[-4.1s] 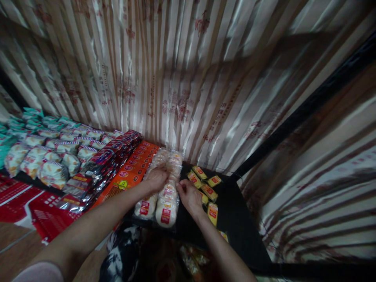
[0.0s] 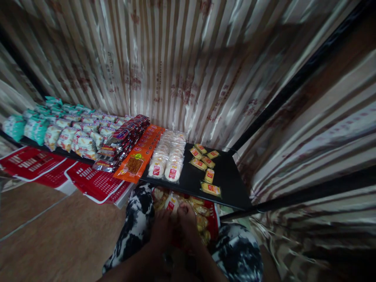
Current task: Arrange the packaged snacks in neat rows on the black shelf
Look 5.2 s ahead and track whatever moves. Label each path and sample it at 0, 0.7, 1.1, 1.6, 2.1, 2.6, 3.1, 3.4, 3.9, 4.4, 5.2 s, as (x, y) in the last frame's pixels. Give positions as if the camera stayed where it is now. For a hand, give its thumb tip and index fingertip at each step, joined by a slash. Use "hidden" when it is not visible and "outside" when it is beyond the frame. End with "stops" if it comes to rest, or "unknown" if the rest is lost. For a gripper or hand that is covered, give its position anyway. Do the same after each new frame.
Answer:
white rice cracker packet with red label: (172, 205) (168, 203) (170, 191) (172, 180) (173, 176) (173, 172) stops
white rice cracker packet with red label: hidden (174, 218) (174, 218) (174, 218) (174, 218) (174, 218) (174, 218) (174, 218) (174, 216) (174, 215) (159, 183)
left hand: (169, 221)/(172, 213) (166, 206)/(165, 200) (165, 198)/(162, 184) (166, 192)/(169, 180) (169, 187)/(172, 177) (170, 181)/(172, 173) (169, 179)/(173, 171) (170, 179)/(174, 172) (174, 210)/(176, 205) (172, 217)/(172, 216) (154, 185)/(151, 176)
right hand: (182, 210)/(181, 210) (176, 203)/(182, 196) (175, 192)/(177, 190) (177, 181)/(177, 180) (177, 181)/(179, 176) (179, 176)/(181, 170) (179, 174)/(182, 170) (178, 174)/(181, 170) (181, 203)/(178, 203) (184, 213)/(179, 212) (165, 182)/(168, 174)

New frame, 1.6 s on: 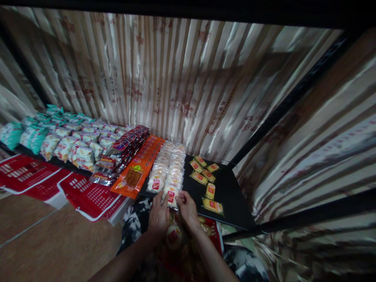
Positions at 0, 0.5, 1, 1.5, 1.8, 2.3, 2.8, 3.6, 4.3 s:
white rice cracker packet with red label: (171, 195) (172, 191) (173, 186) (174, 184) (173, 185) (173, 185) (173, 185) (173, 185) hidden
white rice cracker packet with red label: (174, 237) (174, 237) (174, 237) (174, 237) (174, 237) (173, 235) (173, 234) (158, 198) (171, 192)
left hand: (165, 208)/(169, 195) (168, 203)/(171, 192) (169, 196)/(172, 187) (169, 193)/(172, 185) (170, 194)/(173, 186) (174, 230)/(175, 223) (170, 237)/(170, 235) (153, 201)/(149, 190) (167, 200)/(170, 190)
right hand: (177, 196)/(177, 195) (177, 197)/(178, 190) (179, 191)/(181, 184) (179, 189)/(182, 184) (178, 188)/(181, 184) (181, 221)/(177, 221) (183, 233)/(178, 231) (164, 197)/(167, 188) (179, 192)/(185, 184)

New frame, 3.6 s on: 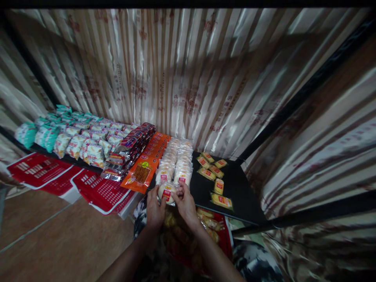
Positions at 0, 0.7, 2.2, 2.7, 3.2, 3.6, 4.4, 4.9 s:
white rice cracker packet with red label: (167, 193) (180, 187) (181, 183) stops
white rice cracker packet with red label: hidden hidden hidden hidden hidden (180, 218) (177, 211) (159, 186)
left hand: (163, 196)/(159, 186) (176, 195)/(179, 185) (178, 222)/(182, 216) unknown
right hand: (174, 193)/(176, 184) (188, 188)/(194, 180) (187, 212)/(184, 208) (175, 213)/(170, 208) unknown

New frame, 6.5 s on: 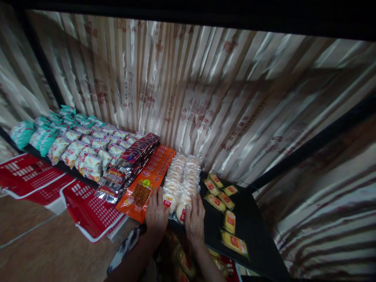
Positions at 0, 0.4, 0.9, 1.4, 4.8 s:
white rice cracker packet with red label: (168, 203) (169, 204) (168, 202) (172, 196) (168, 203)
left hand: (165, 206)/(161, 189) (167, 207)/(165, 191) (165, 207)/(165, 192) (169, 193)/(165, 183) (175, 158)/(177, 157)
right hand: (189, 208)/(193, 196) (189, 208)/(193, 196) (173, 212)/(173, 199) (176, 209)/(173, 198) (176, 206)/(174, 198)

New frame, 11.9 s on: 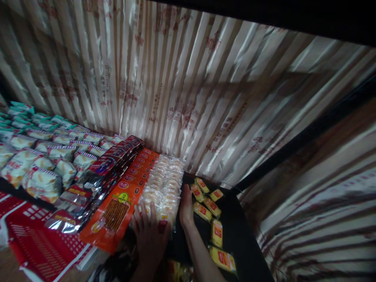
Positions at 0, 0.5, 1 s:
right hand: (190, 192)/(186, 185) (186, 198)/(183, 191) (188, 173)/(175, 171)

